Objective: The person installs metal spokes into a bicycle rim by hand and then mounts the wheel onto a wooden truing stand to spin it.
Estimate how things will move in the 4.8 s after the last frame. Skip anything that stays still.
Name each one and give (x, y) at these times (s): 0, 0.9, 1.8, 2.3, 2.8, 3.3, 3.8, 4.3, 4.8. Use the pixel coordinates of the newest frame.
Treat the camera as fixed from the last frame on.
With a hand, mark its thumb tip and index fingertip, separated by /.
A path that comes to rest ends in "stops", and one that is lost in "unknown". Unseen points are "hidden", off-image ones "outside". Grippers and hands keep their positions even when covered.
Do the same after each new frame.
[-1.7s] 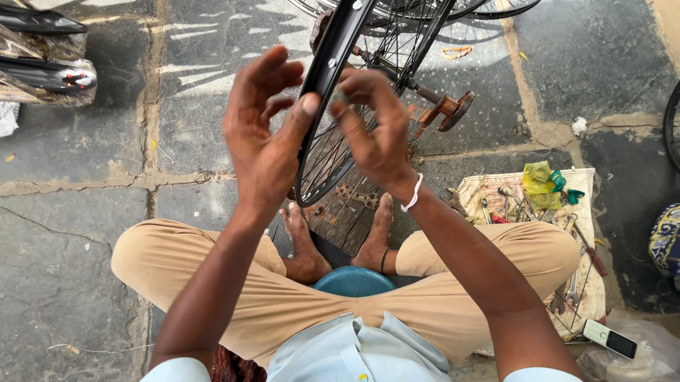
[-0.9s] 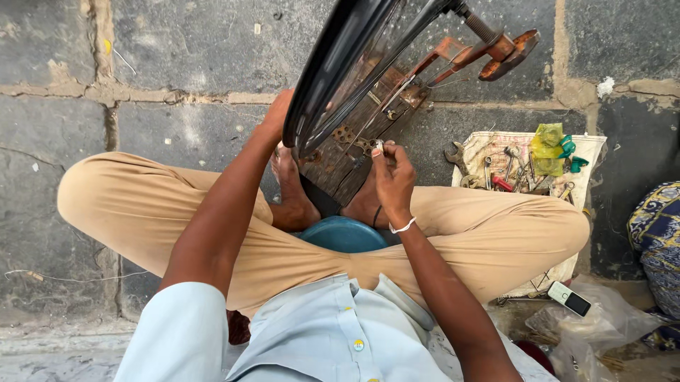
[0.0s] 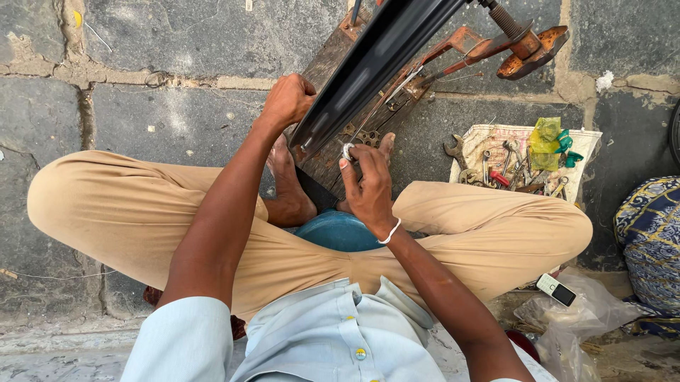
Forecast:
black spoked bicycle wheel: (372, 62) (342, 78) (342, 85) (430, 126) (345, 88) (371, 108) (326, 91) (364, 93) (475, 63)
small round metal spoke wrench: (348, 152) (347, 128) (345, 131) (344, 130) (344, 128) (346, 131) (343, 131) (349, 135) (387, 145)
left hand: (326, 97)/(313, 100) (261, 138)/(262, 128) (323, 166)/(306, 144) (374, 81)/(348, 32) (324, 156)/(308, 148) (335, 159)/(306, 127) (322, 168)/(302, 145) (300, 180)/(284, 150) (362, 175)/(341, 115)
right hand: (343, 161)/(351, 153) (342, 139)/(346, 128) (342, 142)/(346, 132) (341, 140)/(344, 129) (341, 140)/(344, 129) (341, 141)/(345, 130) (339, 142)/(343, 130) (344, 150)/(348, 136) (389, 174)/(372, 126)

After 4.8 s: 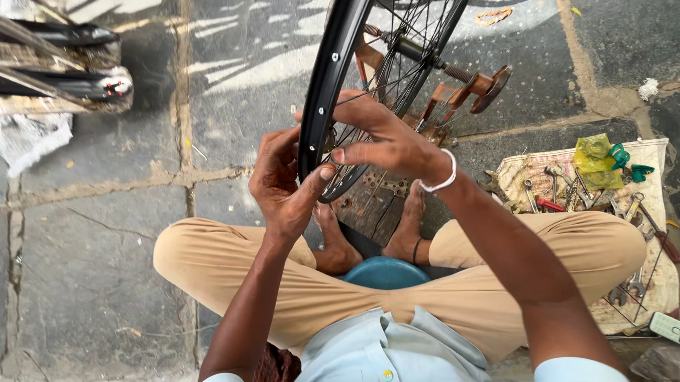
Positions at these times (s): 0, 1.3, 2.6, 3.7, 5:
black spoked bicycle wheel: (377, 69) (373, 67) (366, 74) (357, 65) (359, 96)
small round metal spoke wrench: (330, 138) (311, 114) (299, 130) (302, 111) hidden
left hand: (329, 167)/(303, 128) (311, 147)/(285, 123) (283, 135)/(284, 129) (274, 127)/(274, 118) (272, 161)/(282, 162)
right hand: (343, 160)/(312, 126) (308, 147)/(291, 103) (308, 140)/(289, 115) (311, 146)/(297, 98) (373, 153)/(397, 173)

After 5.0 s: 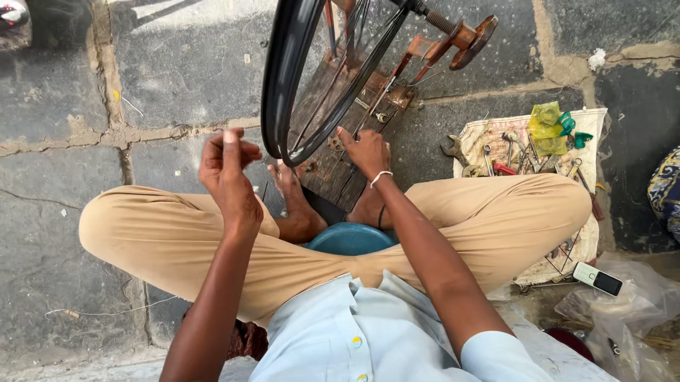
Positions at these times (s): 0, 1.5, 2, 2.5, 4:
black spoked bicycle wheel: (327, 66) (316, 80) (329, 78) (317, 79) (309, 82)
left hand: (229, 137)/(240, 138) (311, 161)/(296, 147) (302, 118)/(268, 88) (309, 165)/(293, 151) (308, 158)/(295, 148)

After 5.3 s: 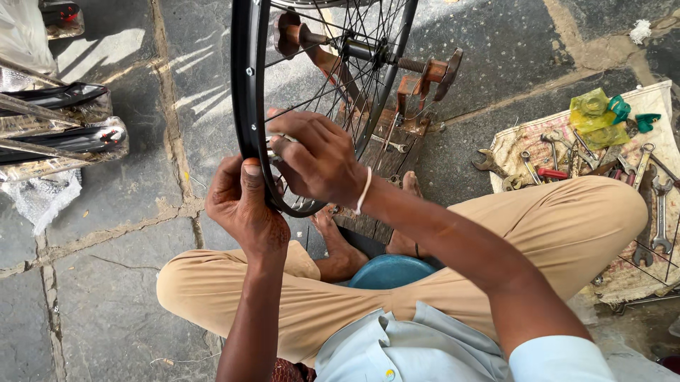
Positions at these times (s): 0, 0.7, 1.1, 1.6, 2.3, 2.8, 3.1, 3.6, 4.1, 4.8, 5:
black spoked bicycle wheel: (324, 80) (332, 81) (331, 81) (334, 85) (326, 122) (332, 123) (331, 123) (331, 122) (317, 125) (328, 127) (319, 128)
small round metal spoke wrench: (273, 149) (281, 111) (273, 128) (283, 120) (360, 175) stops
left hand: (250, 162)/(257, 155) (245, 136)/(248, 140) (251, 141)/(261, 138) (261, 124)/(258, 102) (250, 192)/(269, 193) (322, 201)/(315, 192) (332, 195)/(317, 184) (332, 197)/(320, 188) (298, 157)/(261, 137) (331, 198)/(318, 190) (306, 204)/(296, 198)
right hand: (271, 159)/(276, 144) (281, 132)/(276, 102) (279, 156)/(265, 126) (280, 137)/(286, 119) (359, 186)/(359, 175) stops

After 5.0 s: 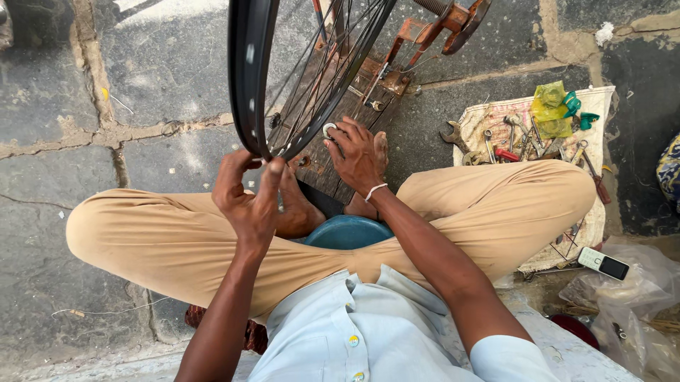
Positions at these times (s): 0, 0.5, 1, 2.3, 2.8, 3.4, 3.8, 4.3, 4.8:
black spoked bicycle wheel: (301, 69) (337, 29) (350, 3) (351, 40) (375, 46) (373, 44) (368, 41) (349, 48) (335, 33)
small round metal spoke wrench: (329, 131) (276, 100) (267, 80) (355, 147) (342, 151) (291, 159) (290, 164) (291, 167) (321, 130)
left hand: (277, 160)/(264, 152) (246, 132)/(242, 113) (235, 92)/(228, 65) (298, 120)/(292, 123) (311, 113)/(299, 125) (310, 112)/(300, 124) (308, 112)/(300, 122) (305, 111)/(298, 122) (280, 138)/(284, 120)
right hand: (327, 143)/(329, 132) (275, 130)/(262, 89) (254, 79)/(263, 56) (351, 155)/(357, 156) (337, 157)/(345, 156) (274, 162)/(295, 157) (278, 157)/(293, 159) (280, 163)/(295, 164) (323, 143)/(330, 123)

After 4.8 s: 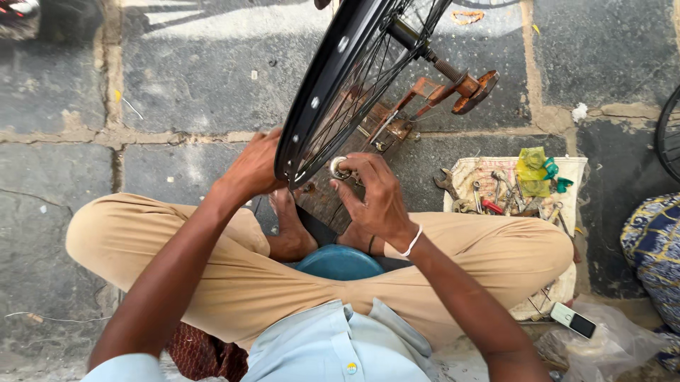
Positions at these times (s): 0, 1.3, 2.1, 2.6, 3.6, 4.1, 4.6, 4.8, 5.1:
black spoked bicycle wheel: (356, 80) (430, 49) (401, 66) (376, 76) (382, 57) (349, 89) (343, 101) (359, 95) (378, 92)
small round metal spoke wrench: (339, 167) (337, 92) (445, 85) (349, 163) (344, 158) (339, 159) (335, 160) (338, 155) (337, 160)
left hand: (290, 166)/(296, 150) (310, 102)/(292, 105) (289, 125)/(299, 104) (307, 138)/(307, 135) (315, 133)/(307, 135) (305, 200)/(295, 175) (287, 170)/(265, 155) (289, 90)/(267, 52) (360, 84)/(337, 47)
right hand: (339, 179)/(348, 161) (353, 126)/(326, 88) (438, 111)/(446, 99) (344, 171)/(351, 161) (332, 159)/(339, 152) (336, 168)/(340, 160) stops

